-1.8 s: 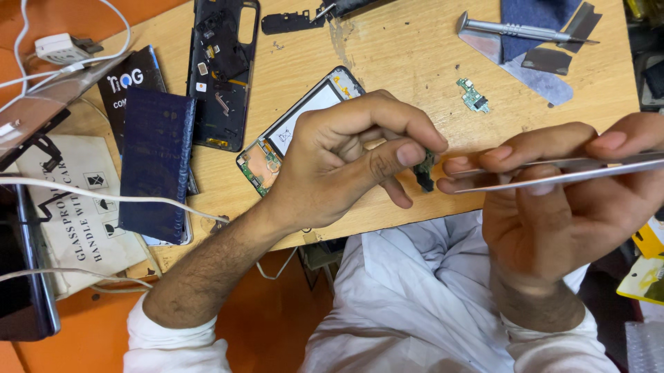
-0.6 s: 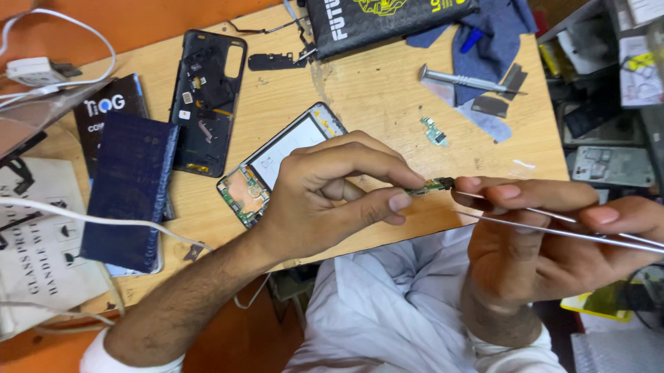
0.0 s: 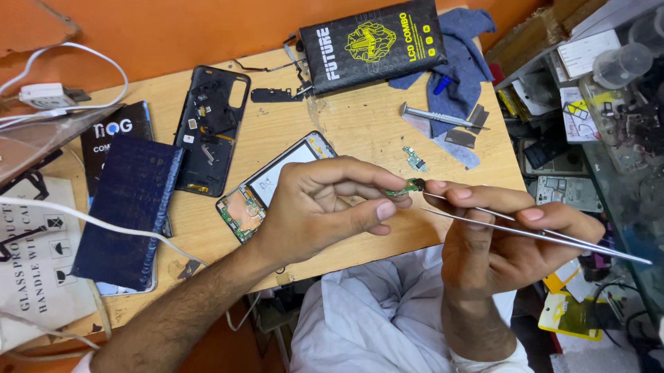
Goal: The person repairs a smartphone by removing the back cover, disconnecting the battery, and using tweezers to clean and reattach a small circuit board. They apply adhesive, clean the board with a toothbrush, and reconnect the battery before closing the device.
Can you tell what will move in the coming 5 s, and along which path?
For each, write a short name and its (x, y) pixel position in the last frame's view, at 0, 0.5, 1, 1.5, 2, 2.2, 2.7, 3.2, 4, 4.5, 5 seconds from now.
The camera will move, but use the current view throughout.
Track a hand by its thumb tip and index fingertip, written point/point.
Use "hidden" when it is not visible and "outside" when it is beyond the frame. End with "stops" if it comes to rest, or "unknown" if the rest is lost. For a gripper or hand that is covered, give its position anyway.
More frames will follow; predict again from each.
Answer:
long metal tweezers: (537, 230) (536, 259) (516, 259) (507, 261) (501, 244) (503, 239) (501, 254) (500, 244) (499, 243) (501, 257) (499, 250)
left hand: (382, 207)/(396, 183) (384, 199)/(393, 184) (382, 198)/(392, 183) (380, 198)/(393, 183) (377, 194)/(390, 183) (375, 194)/(386, 183) (375, 196)/(385, 181) (372, 195)/(382, 182) (369, 194)/(380, 181) (370, 196)/(380, 183) (369, 197)/(381, 186)
right hand: (478, 204)/(524, 214) (476, 220)/(530, 232) (451, 217)/(492, 234) (436, 213)/(474, 220) (441, 202)/(487, 219) (446, 198)/(489, 209) (441, 203)/(485, 217) (446, 203)/(484, 219) (448, 204)/(483, 220) (443, 206)/(490, 217) (433, 213)/(484, 220)

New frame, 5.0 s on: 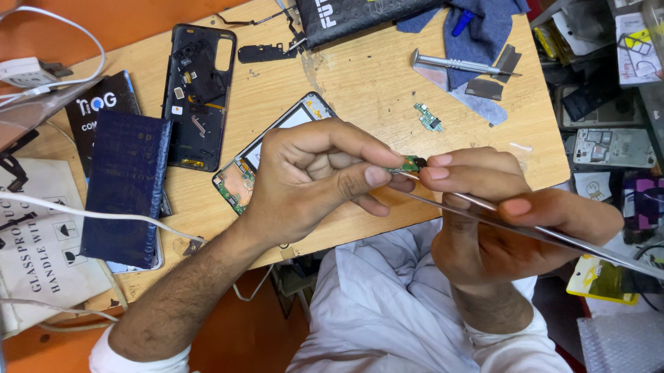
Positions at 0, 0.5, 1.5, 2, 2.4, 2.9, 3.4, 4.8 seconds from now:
small green circuit board with black jack: (409, 165) (406, 168) (409, 169) (406, 177) (410, 182) (403, 174) (396, 176) (399, 180)
long metal tweezers: (533, 230) (521, 229) (523, 247) (522, 243) (531, 217) (526, 183) (516, 181) (519, 213)
left hand: (375, 170)/(390, 157) (375, 172)/(387, 161) (377, 174)/(392, 161) (377, 178)/(391, 167) (383, 182)/(395, 167) (386, 182)/(389, 158) (378, 181)/(383, 165) (379, 188)/(381, 171)
right hand: (452, 187)/(516, 194) (454, 192)/(511, 199) (438, 187)/(477, 196) (441, 194)/(515, 202) (462, 183)/(521, 191) (469, 163)/(523, 172) (463, 166)/(517, 169) (465, 187)/(528, 202)

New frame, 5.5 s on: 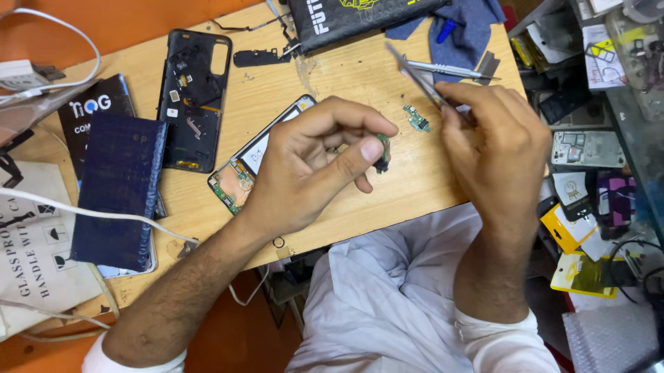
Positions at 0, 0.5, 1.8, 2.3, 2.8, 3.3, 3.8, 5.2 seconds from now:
small green circuit board with black jack: (382, 152) (425, 314) hidden hidden (394, 148) (390, 151) stops
long metal tweezers: (422, 82) (407, 93) (401, 78) stops
needle-tip squeeze bottle: hidden hidden outside outside outside (478, 174) (503, 158) (496, 161)
left hand: (375, 150)/(387, 133) (414, 301)/(424, 287) unknown
right hand: (447, 112)/(449, 90) (439, 112)/(441, 96) (546, 211)/(564, 204) outside (645, 316)/outside (523, 158)/(538, 160) (549, 166)/(541, 157) (546, 165)/(521, 163)

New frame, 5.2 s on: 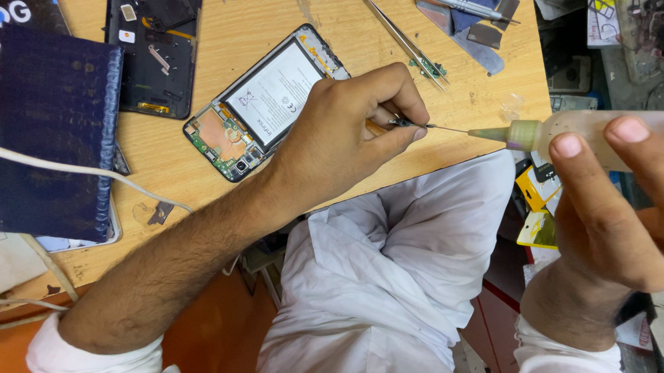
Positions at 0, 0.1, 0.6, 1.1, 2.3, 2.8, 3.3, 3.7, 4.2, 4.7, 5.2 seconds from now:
small green circuit board with black jack: (411, 123) (410, 123) (411, 123) (413, 124) (424, 112) (429, 112) (416, 114) (415, 116) (411, 119) (408, 122) (403, 120)
long metal tweezers: (405, 40) (405, 40) (405, 40) (405, 40) (410, 31) (605, 89) (557, 166) (554, 167) (549, 186) (545, 192) (534, 219)
needle-tip squeeze bottle: (586, 139) (585, 138) (587, 138) (575, 38) outside stops
left hand: (420, 128)/(411, 117) (420, 128)/(411, 118) (421, 129)/(411, 116) (422, 129)/(415, 114) (425, 121)/(436, 99) (427, 118)/(430, 102) (412, 128)/(426, 97) (409, 129)/(420, 102) (407, 127)/(417, 108) (406, 127)/(408, 113) (402, 125)/(410, 107)
right hand: (574, 149)/(565, 145) (574, 149)/(564, 146) (574, 150)/(562, 142) (516, 59)/(598, 14) (452, 56)/(457, 48) (591, 106)/(622, 49) (502, 125)/(555, 120) (492, 122)/(534, 116) (470, 117)/(485, 125) (463, 119)/(479, 129) (462, 128)/(471, 136)

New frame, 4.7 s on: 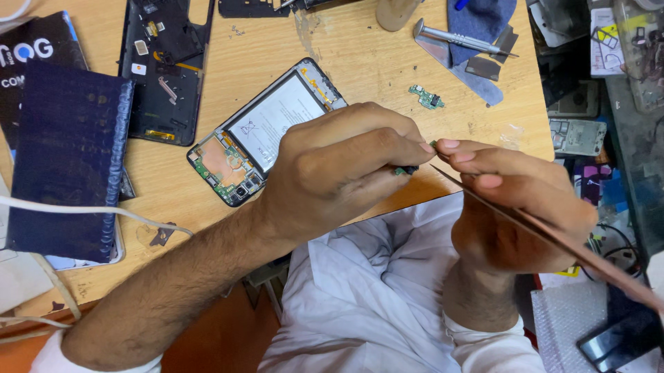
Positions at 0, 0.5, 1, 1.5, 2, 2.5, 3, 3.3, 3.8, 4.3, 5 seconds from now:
long metal tweezers: (550, 233) (537, 264) (577, 238) (627, 236) (601, 236) (589, 256) (566, 246) (565, 267) (566, 244) (560, 242) (560, 257)
left hand: (410, 168)/(412, 158) (407, 166)/(414, 152) (412, 176)/(413, 165) (419, 178)/(423, 166) (414, 174)/(415, 168) (415, 170)/(420, 159) (407, 166)/(422, 156) stops
right hand: (466, 164)/(482, 173) (464, 175)/(474, 181) (479, 184)/(525, 190) (512, 203)/(556, 196) (515, 204)/(558, 195) (481, 199)/(528, 196) (465, 176)/(482, 188) (466, 180)/(476, 194) (468, 184)/(507, 189) (465, 177)/(493, 184) (468, 182)/(487, 187)

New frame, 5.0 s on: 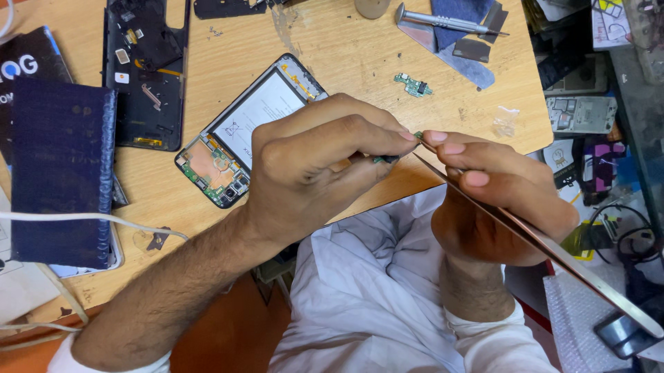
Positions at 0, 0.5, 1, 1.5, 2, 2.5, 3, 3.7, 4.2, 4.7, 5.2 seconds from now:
small green circuit board with black jack: (392, 156) (393, 157) (395, 158) (391, 163) (392, 164) (393, 166) (403, 166) (414, 167) stops
long metal tweezers: (537, 238) (539, 205) (542, 246) (541, 234) (547, 228) (545, 247) (578, 213) (613, 175) (576, 186) (558, 220) (555, 253)
left hand: (392, 152)/(399, 143) (392, 153)/(402, 144) (396, 161)/(398, 152) (394, 164)/(400, 154) (397, 166)/(401, 156) (400, 168)/(404, 158) (397, 167)/(415, 157) (419, 173)/(426, 157) (408, 172)/(417, 163) stops
right hand: (453, 166)/(475, 171) (457, 160)/(495, 164) (451, 171)/(483, 177) (460, 181)/(504, 178) (459, 183)/(505, 178) (457, 191)/(499, 191) (479, 177)/(516, 173) (546, 176)/(582, 156) (509, 167)/(576, 168) (467, 176)/(548, 179) (451, 175)/(519, 184)

